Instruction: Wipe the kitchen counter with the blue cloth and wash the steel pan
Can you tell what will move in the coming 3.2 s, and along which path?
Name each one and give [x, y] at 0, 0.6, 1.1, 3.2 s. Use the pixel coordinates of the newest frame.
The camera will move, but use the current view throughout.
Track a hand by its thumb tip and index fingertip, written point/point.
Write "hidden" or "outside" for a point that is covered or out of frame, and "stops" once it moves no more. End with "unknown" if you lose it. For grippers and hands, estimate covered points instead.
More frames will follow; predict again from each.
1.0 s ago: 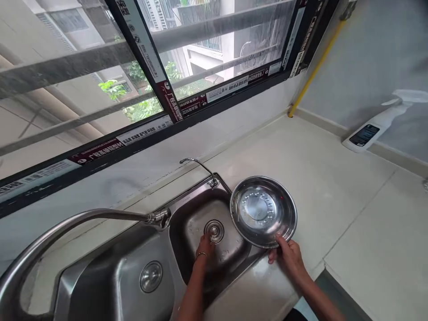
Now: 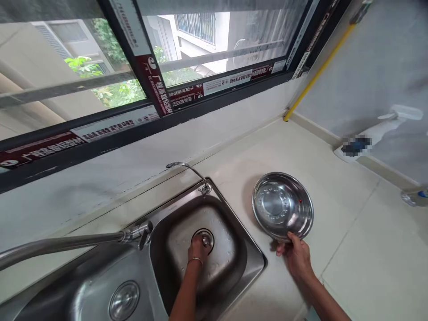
round steel pan: [282, 206] [275, 208] [276, 206] [202, 254]
round steel drain cover: [204, 240] [177, 186] [174, 185] [174, 185]
metal drain strainer basket: hidden [201, 246] [203, 241] [246, 200]
large curved faucet spout: [50, 243] [50, 243] [50, 243] [29, 238]
left hand: [205, 245]/[204, 241] [180, 189]/[175, 185] [208, 239]/[209, 236] outside
right hand: [287, 232]/[282, 243] [283, 230]/[279, 238] [284, 230]/[281, 239] [218, 253]/[224, 255]

